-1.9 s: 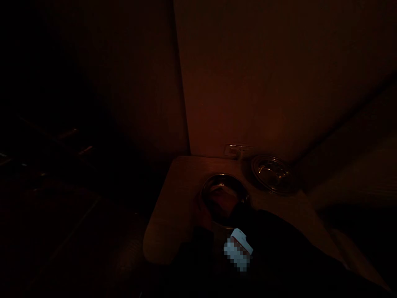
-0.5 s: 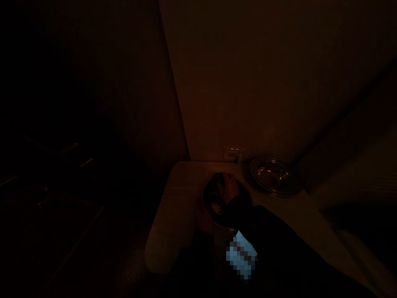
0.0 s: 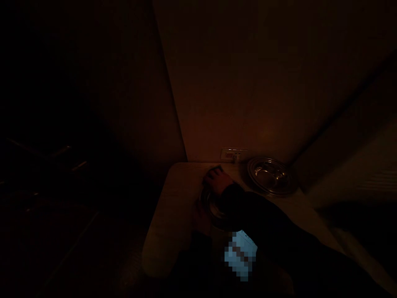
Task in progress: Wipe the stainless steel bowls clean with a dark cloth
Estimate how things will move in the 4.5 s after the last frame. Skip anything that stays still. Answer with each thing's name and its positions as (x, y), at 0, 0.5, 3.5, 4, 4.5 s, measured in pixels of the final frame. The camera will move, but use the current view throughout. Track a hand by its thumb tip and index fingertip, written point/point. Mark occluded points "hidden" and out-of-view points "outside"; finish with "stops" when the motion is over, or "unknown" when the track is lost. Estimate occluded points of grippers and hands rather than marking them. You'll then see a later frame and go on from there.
dark cloth: (213, 180) (219, 182) (230, 204) (218, 191) (215, 206)
right hand: (206, 186)/(205, 179) (214, 183)/(213, 177) (226, 203)/(224, 194) (215, 193)/(214, 185) (209, 204)/(208, 196)

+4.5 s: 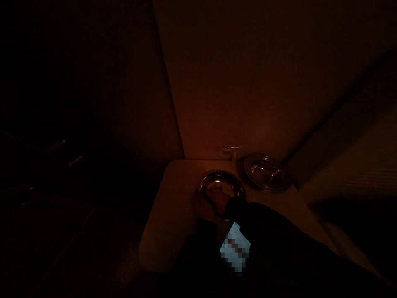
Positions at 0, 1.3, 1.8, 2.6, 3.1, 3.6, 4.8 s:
dark cloth: (212, 202) (175, 196) (160, 205) (167, 215) (173, 212) (177, 232) (282, 196)
left hand: (198, 192)/(199, 187) (159, 195)/(161, 190) (143, 213)/(143, 205) (132, 209)/(139, 198) (146, 221)/(149, 202) (169, 203)/(171, 195) (230, 222)/(233, 213)
right hand: (206, 201)/(205, 193) (180, 183)/(170, 180) (160, 174)/(163, 173) (184, 190)/(180, 175) (196, 195)/(186, 190) (182, 208)/(177, 203) (285, 177)/(276, 172)

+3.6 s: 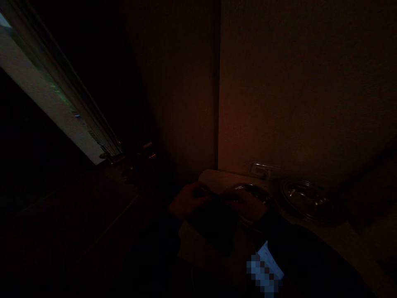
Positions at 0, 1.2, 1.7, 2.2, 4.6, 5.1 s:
stainless steel bowl: (250, 204) (252, 204) (252, 200) (255, 192) (272, 172) (273, 171)
dark cloth: (215, 222) (326, 224) (320, 221) (313, 217) (284, 176) (282, 183)
left hand: (212, 196)/(213, 192) (261, 237)/(264, 230) (259, 218)/(267, 212) (261, 188)/(257, 187) (266, 163)/(270, 167) (268, 160)/(274, 163)
right hand: (220, 204)/(215, 200) (331, 203)/(319, 197) unknown

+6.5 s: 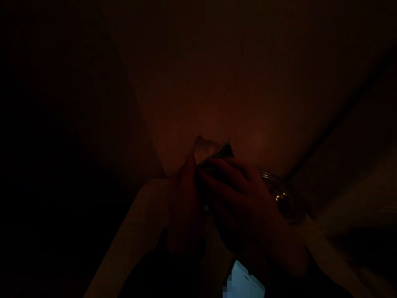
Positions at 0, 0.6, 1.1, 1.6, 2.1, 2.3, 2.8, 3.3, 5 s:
dark cloth: (223, 197) (222, 190) (221, 196) (224, 197) (226, 200) (223, 197) (214, 190) (217, 189) (215, 198)
left hand: (194, 154)/(206, 157) (194, 157)/(206, 160) (193, 160)/(205, 161) (204, 166)/(207, 160) (208, 172)/(209, 165) (205, 171)/(206, 164) unknown

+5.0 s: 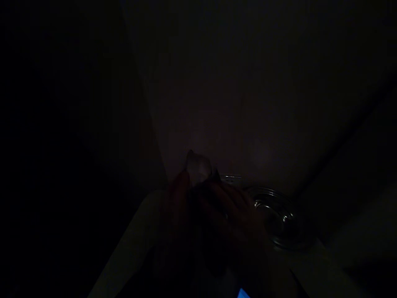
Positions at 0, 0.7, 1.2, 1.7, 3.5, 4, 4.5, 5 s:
stainless steel bowl: hidden (203, 181) (200, 178) (198, 177) (203, 180) (206, 177) (211, 181) (210, 181)
dark cloth: (211, 219) (215, 220) (209, 217) (208, 215) (210, 217) (216, 210) (219, 216) (216, 216)
right hand: (211, 210)/(199, 193) (215, 208)/(204, 188) (211, 209)/(199, 193) (212, 211)/(200, 195) (211, 204)/(202, 184) (211, 206)/(200, 189) stops

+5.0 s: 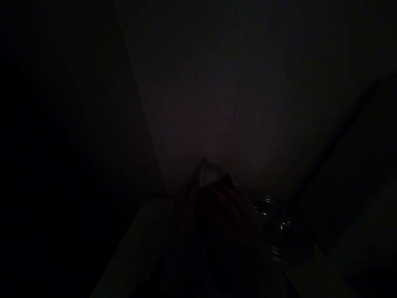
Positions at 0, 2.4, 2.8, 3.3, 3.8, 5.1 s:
stainless steel bowl: (210, 190) (203, 184) (211, 186) (213, 184) (207, 184) (208, 189)
dark cloth: (218, 225) (212, 217) (218, 221) (221, 221) (217, 221) (224, 226)
left hand: (197, 184)/(205, 181) (202, 187)/(201, 176) (206, 186)/(207, 179) (201, 185)/(207, 181) (200, 182)/(205, 177) (209, 190)/(214, 181)
right hand: (212, 216)/(202, 197) (206, 225)/(194, 203) (215, 216)/(205, 192) (213, 219)/(200, 199) (213, 218)/(200, 199) (222, 210)/(211, 187)

